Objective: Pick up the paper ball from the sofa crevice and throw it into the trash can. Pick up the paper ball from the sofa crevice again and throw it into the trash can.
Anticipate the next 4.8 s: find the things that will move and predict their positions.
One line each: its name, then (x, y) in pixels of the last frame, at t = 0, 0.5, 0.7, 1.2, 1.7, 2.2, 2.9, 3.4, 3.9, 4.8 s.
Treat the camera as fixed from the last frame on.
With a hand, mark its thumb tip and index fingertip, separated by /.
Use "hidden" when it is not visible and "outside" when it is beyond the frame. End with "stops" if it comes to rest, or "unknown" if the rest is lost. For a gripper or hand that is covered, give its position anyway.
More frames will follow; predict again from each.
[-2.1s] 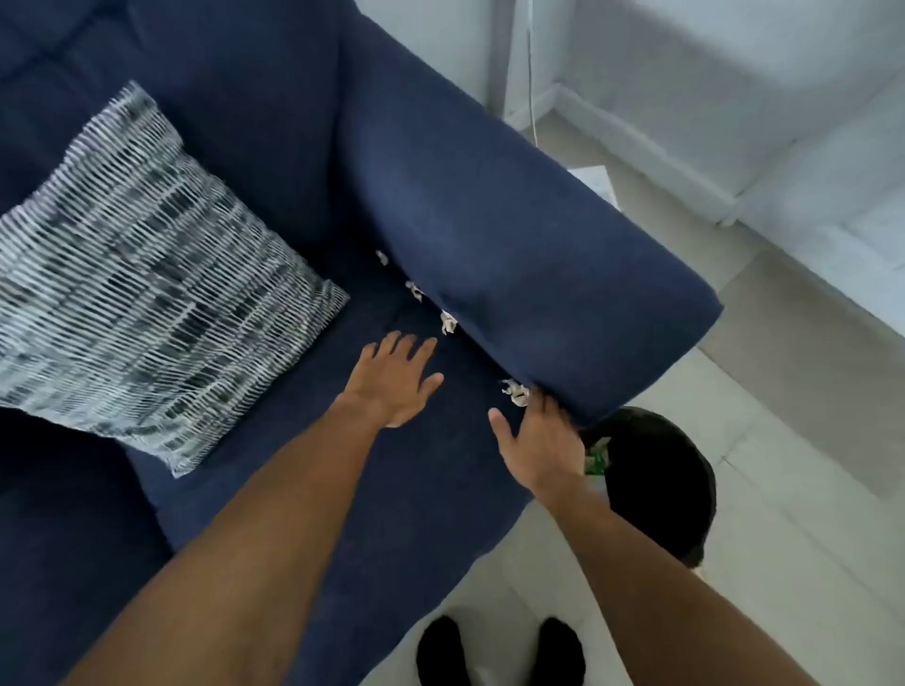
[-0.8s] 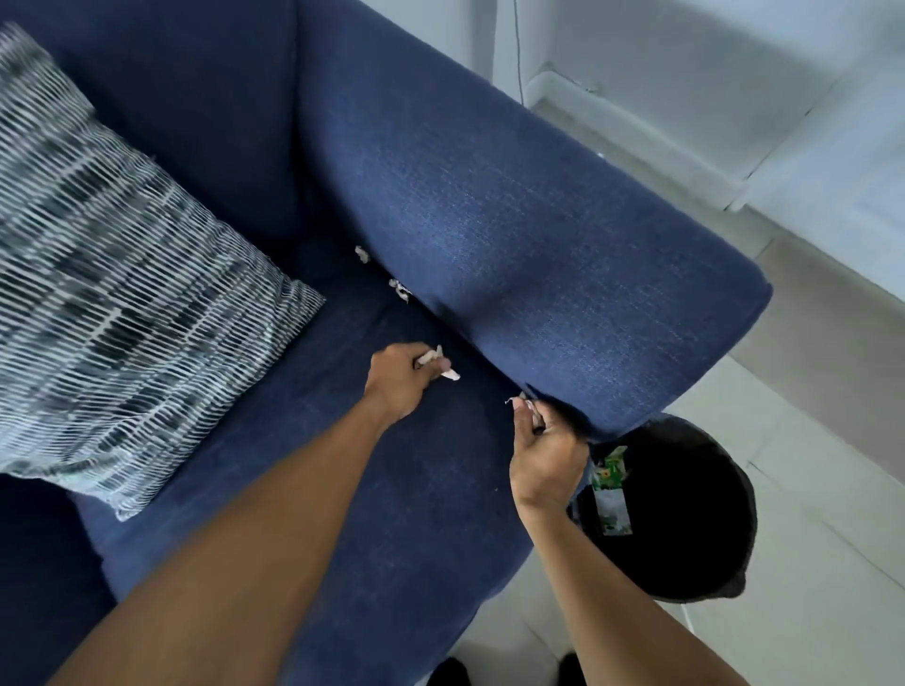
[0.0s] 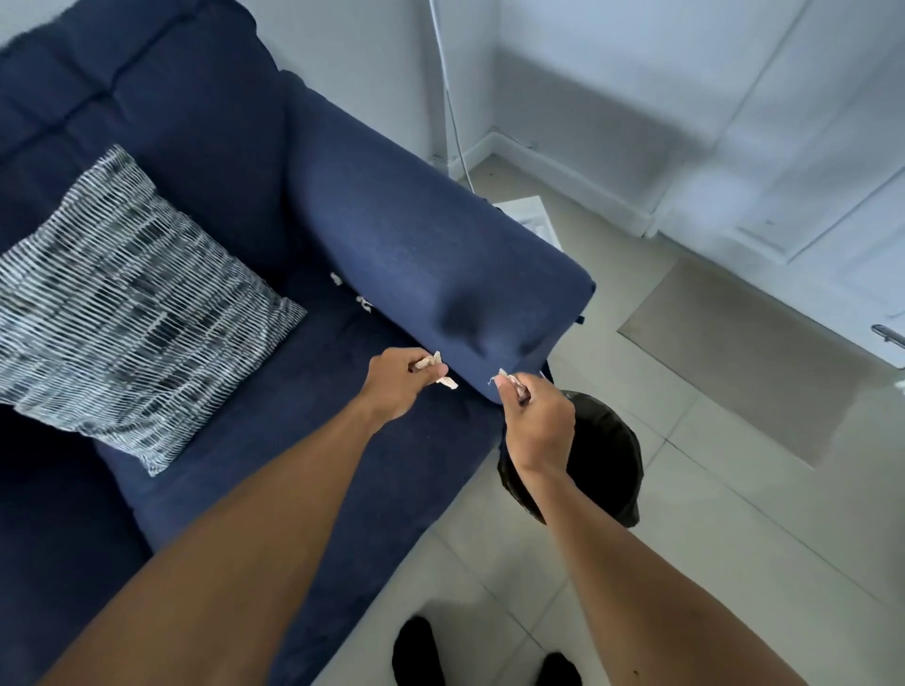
crumpled white paper ball: (513, 383) (589, 419) (606, 432) (587, 455) (570, 481) stops
crumpled white paper ball: (434, 368) (515, 410) (528, 423) (514, 443) (527, 434) (531, 454) stops
left hand: (444, 365)/(421, 384) (544, 411)/(525, 428) (558, 423)/(541, 436) (549, 436)/(536, 447) (573, 437)/(558, 426) (583, 439)/(553, 406) (490, 350)/(446, 314) (280, 307)/(234, 245) (208, 327)/(168, 276) (311, 293)/(297, 271)
right hand: (505, 374)/(508, 398) (599, 411)/(602, 421) (616, 424)/(621, 435) (601, 445)/(613, 440) (606, 444)/(629, 431) (607, 440)/(634, 426) (573, 323)/(601, 296) (369, 275)/(414, 217) (275, 304)/(319, 254) (334, 299)/(366, 295)

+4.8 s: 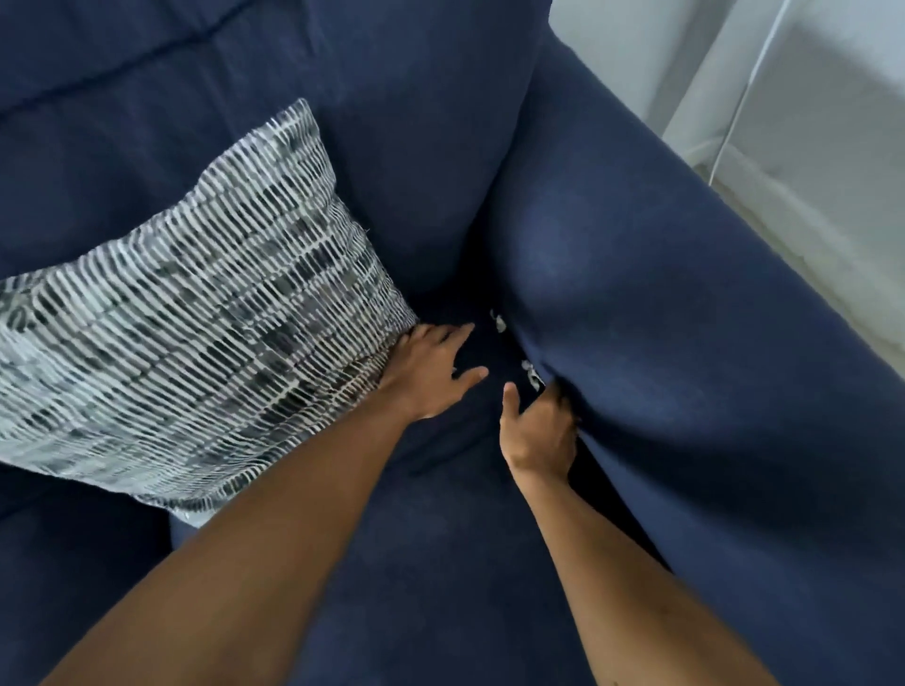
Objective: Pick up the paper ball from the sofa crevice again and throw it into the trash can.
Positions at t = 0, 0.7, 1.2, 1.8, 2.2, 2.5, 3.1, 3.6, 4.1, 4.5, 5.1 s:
crumpled white paper ball: (532, 375) (529, 371) (529, 374) (583, 451) (782, 612) outside outside outside hidden hidden hidden
crumpled white paper ball: (498, 321) (501, 319) (493, 330) (465, 416) (670, 594) outside outside outside outside outside hidden
left hand: (483, 366)/(466, 318) (495, 322)/(490, 321) (494, 334)/(486, 347) (477, 422)/(462, 440) (673, 596)/(661, 639) outside outside outside outside outside outside
right hand: (512, 383)/(553, 382) (525, 356)/(522, 359) (535, 367)/(527, 371) (598, 456)/(584, 456) (812, 638)/(795, 639) outside outside outside outside outside outside

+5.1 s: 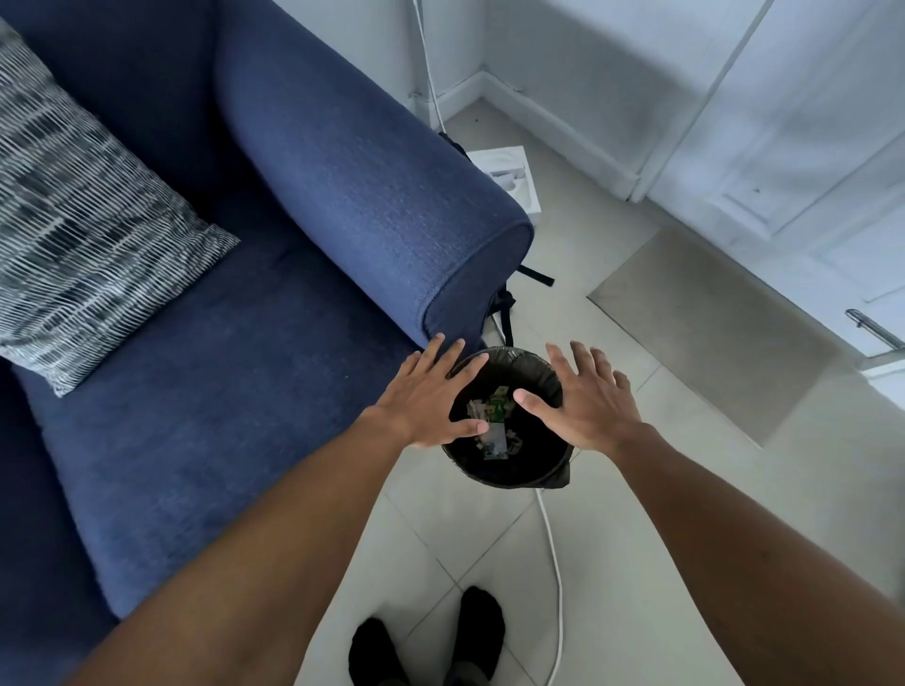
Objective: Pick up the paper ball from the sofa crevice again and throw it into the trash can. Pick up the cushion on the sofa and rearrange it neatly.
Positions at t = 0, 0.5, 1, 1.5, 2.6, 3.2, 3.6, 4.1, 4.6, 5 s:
black and white patterned cushion: (78, 226) (78, 226) (78, 226) (78, 226) (78, 226) (75, 243) (82, 263) (162, 327) (248, 400) (267, 412)
left hand: (484, 424)/(482, 350) (347, 315)/(329, 218) outside unknown
right hand: (520, 392)/(552, 343) (419, 248)/(462, 178) outside outside (8, 196)/(70, 133) (30, 193)/(110, 140) (5, 180)/(89, 145) (56, 222)/(151, 204) (174, 318)/(241, 298) (214, 329)/(268, 299)

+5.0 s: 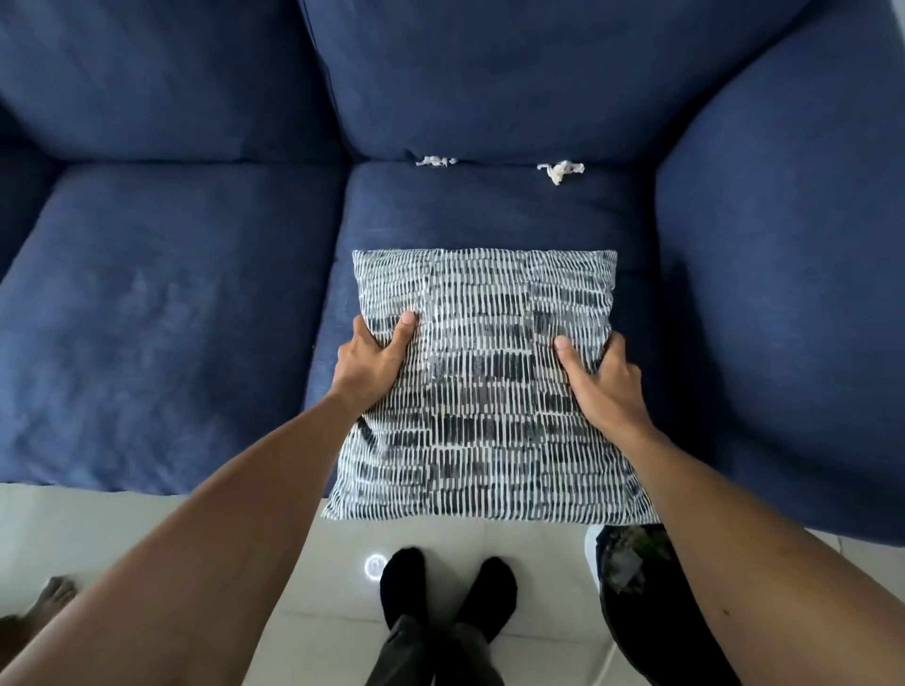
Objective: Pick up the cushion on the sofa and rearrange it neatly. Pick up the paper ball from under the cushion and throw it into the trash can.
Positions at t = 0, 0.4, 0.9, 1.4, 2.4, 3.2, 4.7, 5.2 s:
crumpled white paper ball: (436, 161) (436, 161) (436, 161) (436, 161) (436, 161) hidden (508, 162) (664, 248)
crumpled white paper ball: (561, 171) (561, 171) (561, 171) (561, 171) (561, 171) (563, 166) (743, 187) outside
left hand: (410, 315)/(368, 322) (414, 304)/(356, 280) (422, 227)/(369, 167) (398, 89)/(335, 16) (450, 126)/(412, 102) (448, 163)/(431, 177) (513, 159)/(489, 181) (669, 244)/(628, 254)
right hand: (563, 339)/(610, 331) (567, 331)/(618, 314) (564, 242)/(623, 192) (573, 83)/(648, 15) (559, 151)/(608, 116) (545, 164)/(566, 177) (723, 197)/(773, 236) outside

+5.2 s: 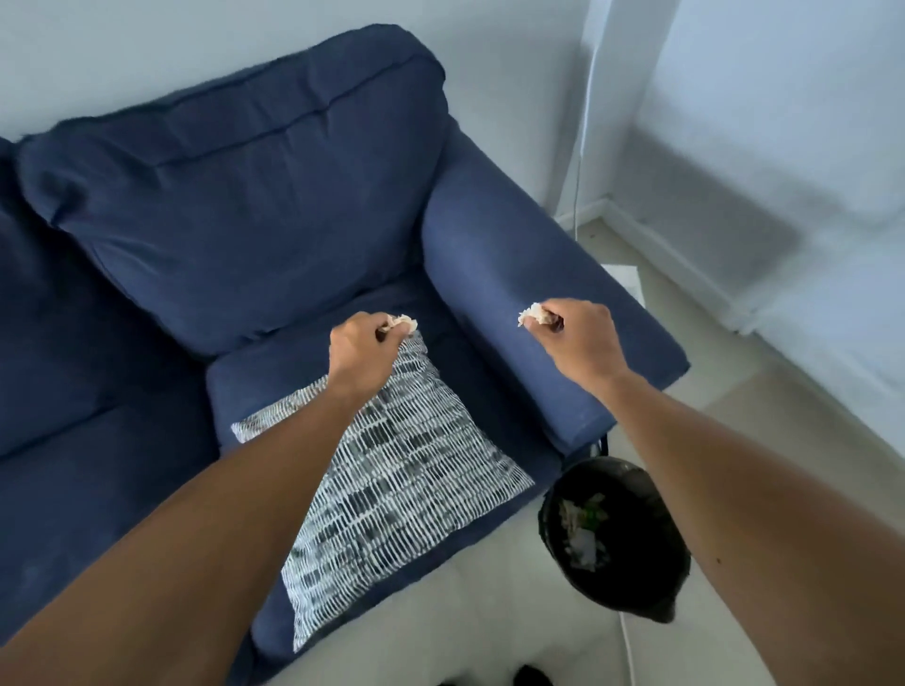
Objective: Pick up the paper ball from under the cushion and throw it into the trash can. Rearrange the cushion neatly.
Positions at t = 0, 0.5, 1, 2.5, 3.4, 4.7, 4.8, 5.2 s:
crumpled white paper ball: (402, 324) (587, 389) (658, 472) (648, 519) hidden hidden hidden hidden
crumpled white paper ball: (536, 315) (718, 418) (757, 523) hidden hidden hidden hidden hidden
left hand: (402, 321)/(392, 335) (594, 391)/(572, 396) (664, 473)/(645, 475) (652, 507)/(609, 441) (609, 451)/(570, 394) (288, 445)/(240, 422) (296, 450)/(247, 430) (307, 450)/(256, 446)
right hand: (528, 319)/(558, 339) (706, 418)/(714, 426) (747, 519)/(751, 525) (676, 519)/(708, 482) (666, 462)/(701, 417) (378, 405)/(404, 346) (380, 410)/(409, 355) (392, 415)/(428, 373)

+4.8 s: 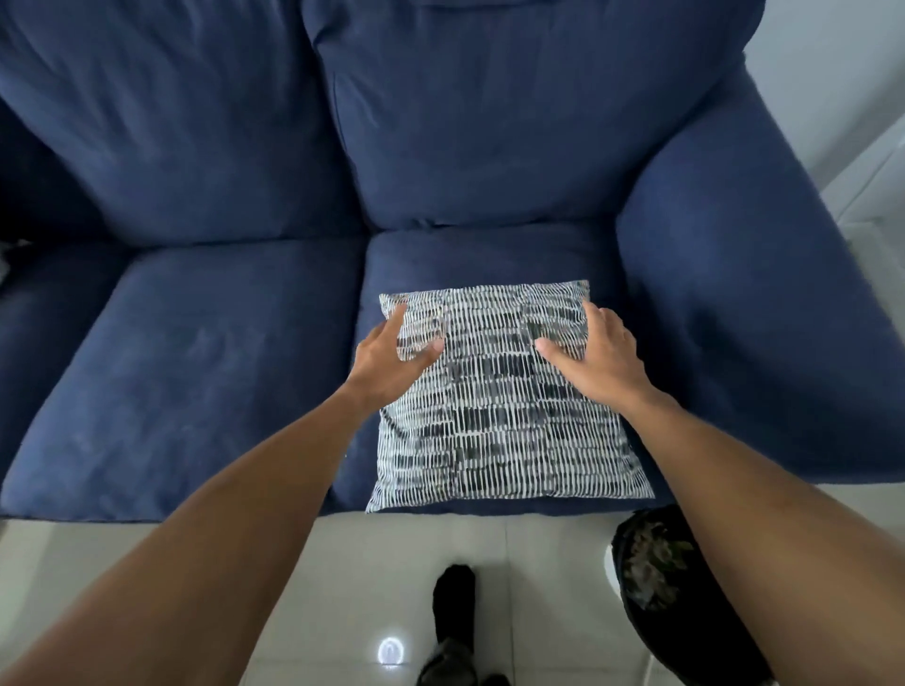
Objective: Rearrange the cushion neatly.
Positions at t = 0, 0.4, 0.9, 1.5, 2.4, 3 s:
black and white patterned cushion: (495, 393) (492, 391) (492, 387) (491, 238) (496, 130) (497, 138)
left hand: (443, 341)/(404, 302) (444, 347)/(399, 322) (443, 335)/(400, 312) (433, 185)/(384, 155) (448, 125)/(390, 89) (450, 151)/(400, 116)
right hand: (538, 341)/(586, 300) (537, 353)/(587, 329) (533, 348)/(589, 321) (545, 198)/(613, 167) (542, 144)/(608, 99) (534, 166)/(591, 122)

